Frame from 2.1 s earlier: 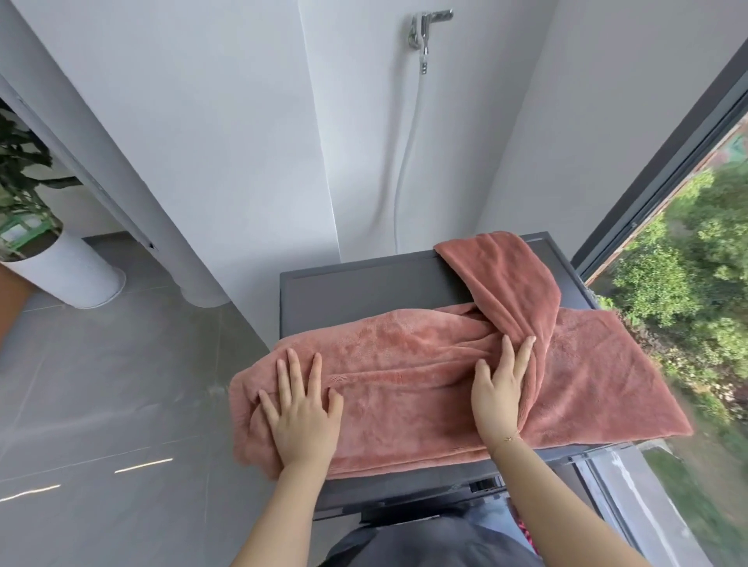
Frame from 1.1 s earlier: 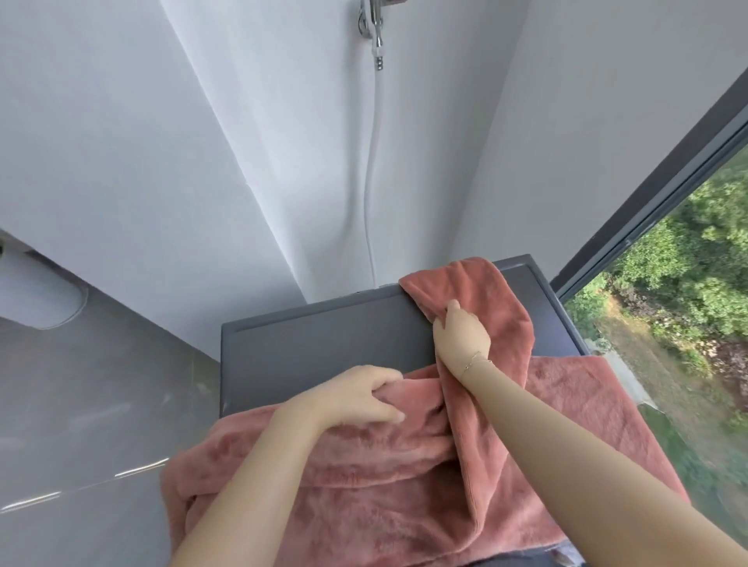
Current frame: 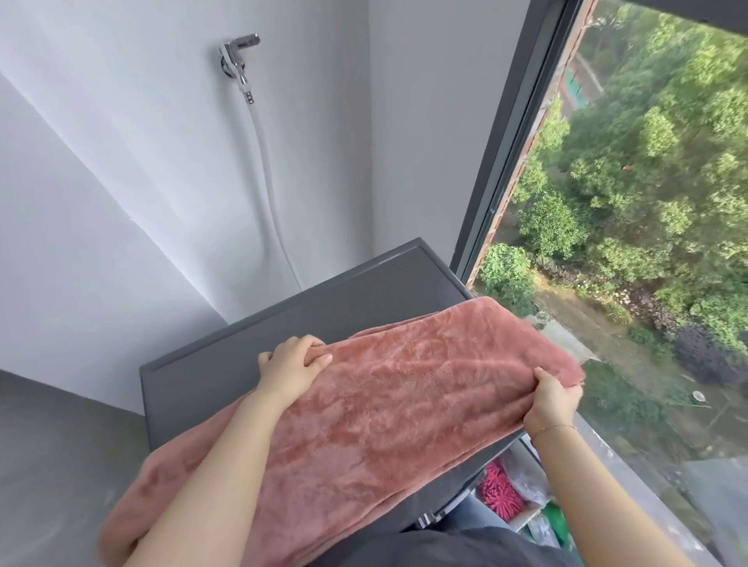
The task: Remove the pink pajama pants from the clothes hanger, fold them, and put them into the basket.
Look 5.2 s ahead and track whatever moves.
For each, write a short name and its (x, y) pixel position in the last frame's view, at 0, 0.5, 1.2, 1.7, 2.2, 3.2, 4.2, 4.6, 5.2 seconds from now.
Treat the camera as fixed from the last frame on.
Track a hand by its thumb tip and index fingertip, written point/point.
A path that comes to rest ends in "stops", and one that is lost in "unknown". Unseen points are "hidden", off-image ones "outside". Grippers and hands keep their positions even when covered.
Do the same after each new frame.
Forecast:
pink fleece pajama pants: (351, 421) (328, 430) (349, 437) (353, 440) (360, 414) (406, 401) (360, 427) (360, 441) (306, 457)
left hand: (326, 350)/(322, 346) (425, 433)/(404, 389) (314, 367)/(320, 365) (306, 362)/(311, 357) (492, 350)/(482, 326) (485, 353)/(481, 323) (323, 357)/(362, 371) (367, 368)/(361, 368) (192, 486)/(178, 489)
right hand: (537, 364)/(569, 372) (453, 396)/(469, 360) (466, 396)/(459, 375) (503, 382)/(481, 375) (577, 371)/(565, 380) (584, 314)/(550, 288) (435, 363)/(413, 337) (454, 336)/(433, 312) (336, 417)/(320, 379)

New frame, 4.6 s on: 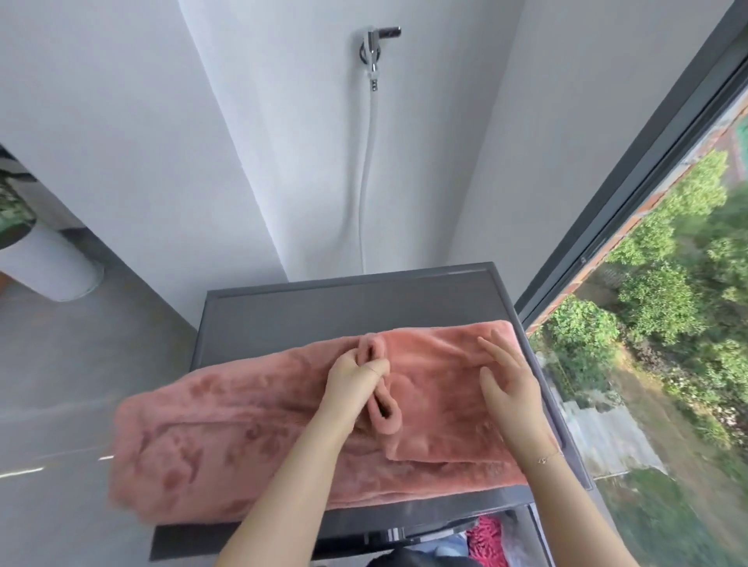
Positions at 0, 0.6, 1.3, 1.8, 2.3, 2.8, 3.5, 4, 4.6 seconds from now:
pink fleece pajama pants: (356, 433) (305, 424) (381, 398) (395, 400) (400, 400) (359, 401) (284, 415) (281, 405) (268, 432)
left hand: (387, 367)/(382, 365) (207, 406)/(197, 404) (276, 366)/(282, 374) (368, 364)/(361, 333) (370, 373)/(371, 337) (276, 351)/(311, 354) (247, 354)/(216, 347) (253, 377)/(199, 357) (240, 408)/(231, 413)
right hand: (486, 371)/(474, 339) (343, 401)/(343, 360) (443, 353)/(441, 321) (477, 351)/(481, 325) unknown

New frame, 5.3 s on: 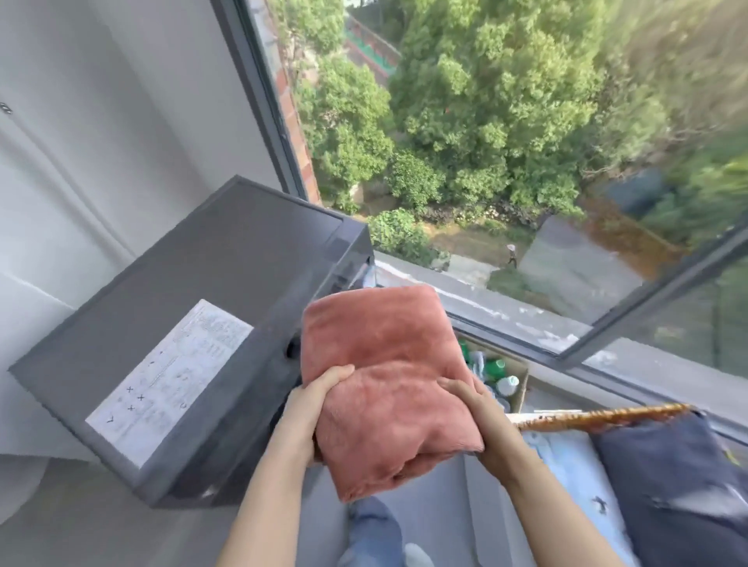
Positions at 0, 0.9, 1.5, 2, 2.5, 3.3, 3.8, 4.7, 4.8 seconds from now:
pink fleece pajama pants: (388, 386) (599, 502) (586, 497) (595, 501) (592, 502) (574, 504) (571, 499) (596, 519) (613, 526)
left hand: (360, 367)/(354, 376) (611, 505)/(557, 503) (603, 518)/(575, 496) (580, 473)/(556, 435) (574, 472)/(567, 439) (617, 495)/(642, 483) (603, 474)/(619, 450) (631, 468)/(638, 465) (646, 473)/(665, 486)
right hand: (436, 386)/(431, 368) (652, 526)/(658, 515) outside/(628, 541) (587, 551)/(640, 527) (555, 554)/(615, 530) (622, 530)/(658, 537) (620, 522)/(648, 528) (699, 564)/(689, 562) outside

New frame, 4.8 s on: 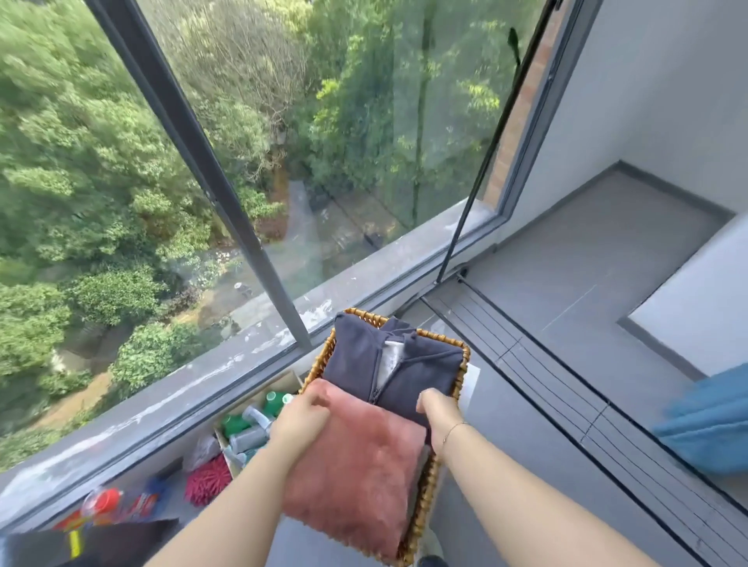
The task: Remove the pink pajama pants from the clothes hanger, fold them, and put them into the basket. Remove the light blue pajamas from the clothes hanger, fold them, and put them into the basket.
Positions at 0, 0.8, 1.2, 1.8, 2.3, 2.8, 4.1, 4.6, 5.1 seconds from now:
pink fleece pajama pants: (354, 468) (395, 500) stops

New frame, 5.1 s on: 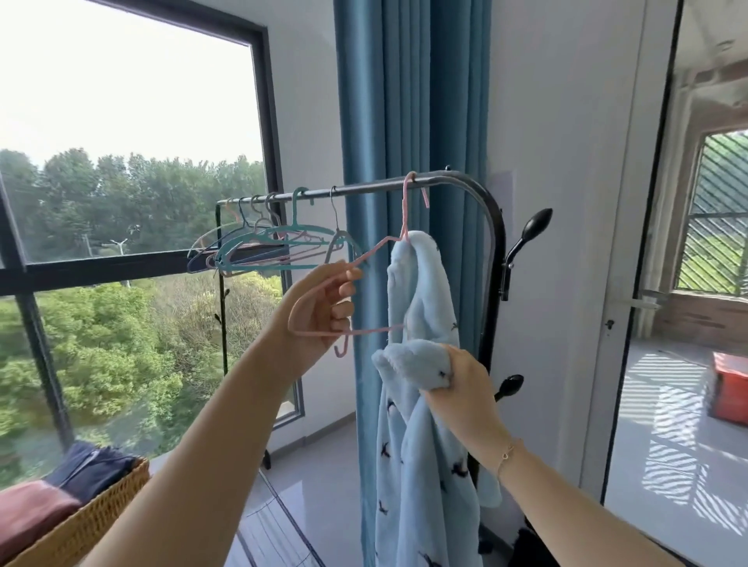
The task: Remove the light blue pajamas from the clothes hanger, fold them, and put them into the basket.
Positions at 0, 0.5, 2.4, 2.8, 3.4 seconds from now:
light blue patterned pajama top: (427, 415) (409, 427) hidden outside outside
thin pink clothes hanger: (386, 246) (359, 233) hidden hidden hidden
left hand: (353, 268)/(358, 277) (306, 234)/(332, 244) unknown
right hand: (429, 377)/(419, 372) (422, 360)/(424, 347) unknown

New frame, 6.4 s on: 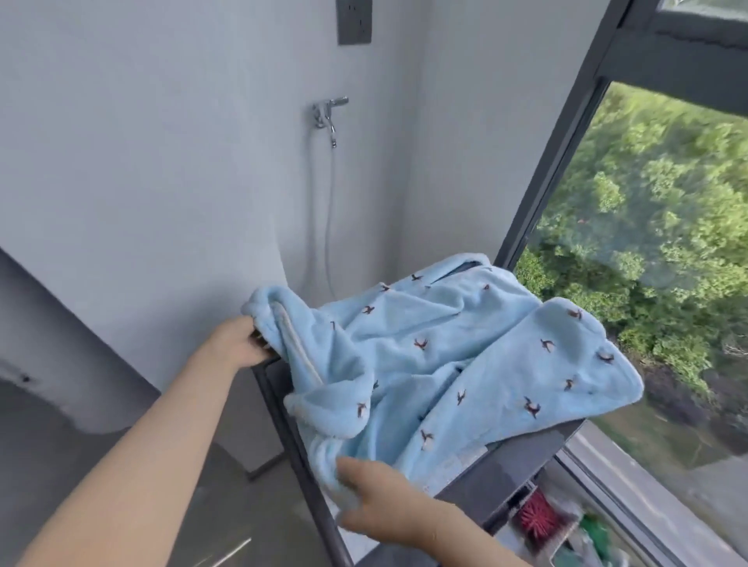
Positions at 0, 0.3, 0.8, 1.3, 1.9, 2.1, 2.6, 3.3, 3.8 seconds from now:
light blue patterned pajama top: (438, 362) (419, 377) (415, 390) (428, 380) (479, 406) (464, 412) (451, 416) (460, 422) (468, 427)
left hand: (266, 320)/(280, 319) (255, 369)/(240, 357) (262, 432)/(280, 410) (436, 472)/(416, 438) (439, 514)/(434, 532) outside (337, 534)/(321, 556) outside outside
right hand: (335, 510)/(347, 493) (361, 481)/(333, 479) (455, 439)/(466, 439) (502, 417)/(473, 389) (540, 503)/(548, 489) (529, 499)/(542, 514) (522, 495)/(510, 504) (605, 414)/(607, 392) (619, 444)/(619, 438)

